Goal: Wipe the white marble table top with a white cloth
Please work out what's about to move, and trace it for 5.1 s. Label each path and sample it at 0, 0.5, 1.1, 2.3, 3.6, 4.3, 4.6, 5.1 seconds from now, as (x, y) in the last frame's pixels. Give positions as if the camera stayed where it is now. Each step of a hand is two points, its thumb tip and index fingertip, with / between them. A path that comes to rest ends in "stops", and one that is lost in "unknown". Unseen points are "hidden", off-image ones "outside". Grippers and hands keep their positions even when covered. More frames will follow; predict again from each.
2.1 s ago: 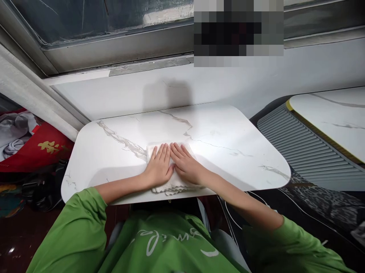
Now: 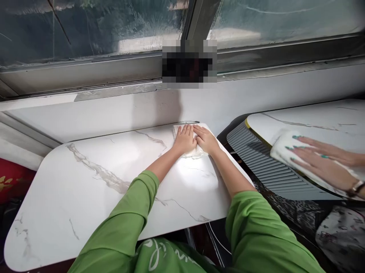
white cloth: (192, 140) (190, 180) (168, 175) (121, 200) (79, 223) (67, 167) (53, 194) (54, 225)
left hand: (194, 138)/(191, 127) (195, 177)/(189, 160) (169, 173)/(167, 157) (121, 197)/(124, 179) (73, 219)/(80, 199) (63, 161)/(68, 153) (51, 189)/(58, 176) (48, 216)/(52, 199)
right hand: (197, 137)/(189, 127) (195, 176)/(185, 160) (171, 171)/(165, 157) (130, 200)/(119, 183) (83, 223)/(75, 200) (66, 162)/(67, 150) (52, 192)/(53, 175) (52, 222)/(48, 199)

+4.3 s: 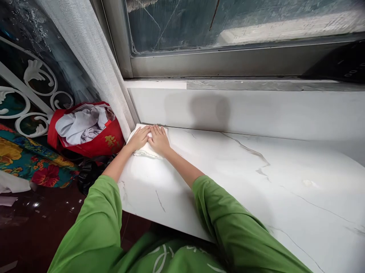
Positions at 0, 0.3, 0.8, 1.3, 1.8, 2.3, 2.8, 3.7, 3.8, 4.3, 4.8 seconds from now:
white cloth: (148, 141) (140, 160) (144, 185) (175, 141) (204, 198) (214, 153) (264, 197) (282, 152) (288, 156) outside (350, 175)
left hand: (148, 135)/(152, 130) (140, 155)/(144, 146) (142, 176)/(146, 163) (174, 131)/(175, 128) (203, 192)/(201, 176) (215, 149)/(217, 139) (272, 194)/(266, 174) (289, 147)/(290, 137) (298, 155)/(299, 144) outside (364, 174)/(363, 160)
right hand: (150, 137)/(151, 127) (141, 157)/(142, 144) (143, 182)/(140, 162) (176, 133)/(173, 127) (205, 194)/(196, 174) (219, 148)/(213, 136) (275, 192)/(261, 170) (293, 144)/(280, 133) (301, 151)/(288, 138) outside outside/(349, 152)

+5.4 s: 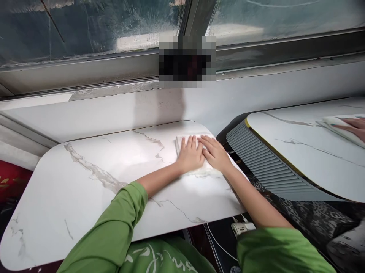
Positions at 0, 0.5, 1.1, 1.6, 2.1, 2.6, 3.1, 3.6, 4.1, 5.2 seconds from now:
white cloth: (198, 155) (207, 187) (170, 143) (170, 177) (156, 176) (147, 143) (137, 211) (123, 168) (119, 154) (92, 156)
left hand: (203, 152)/(201, 140) (213, 185)/(208, 168) (171, 138)/(173, 130) (173, 172)/(174, 159) (158, 170)/(159, 157) (146, 137)/(148, 130) (142, 208)/(143, 188) (122, 163)/(125, 152) (117, 151)/(120, 142) (90, 149)/(94, 142)
right hand: (203, 148)/(197, 138) (212, 177)/(203, 164) (173, 136)/(169, 129) (175, 168)/(170, 156) (160, 169)/(155, 154) (149, 136)/(146, 128) (142, 204)/(134, 185) (125, 161)/(122, 150) (121, 149)/(118, 140) (93, 152)/(90, 141)

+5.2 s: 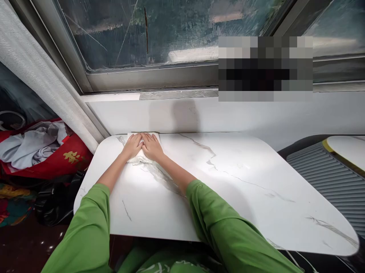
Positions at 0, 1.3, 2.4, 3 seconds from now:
white cloth: (142, 148) (120, 148) (108, 168) (140, 166)
left hand: (143, 141)/(145, 136) (121, 142)/(123, 136) (108, 162)/(112, 153) (139, 159)/(138, 151)
right hand: (144, 144)/(142, 134) (121, 145)/(120, 135) (108, 164)/(107, 153) (141, 163)/(136, 152)

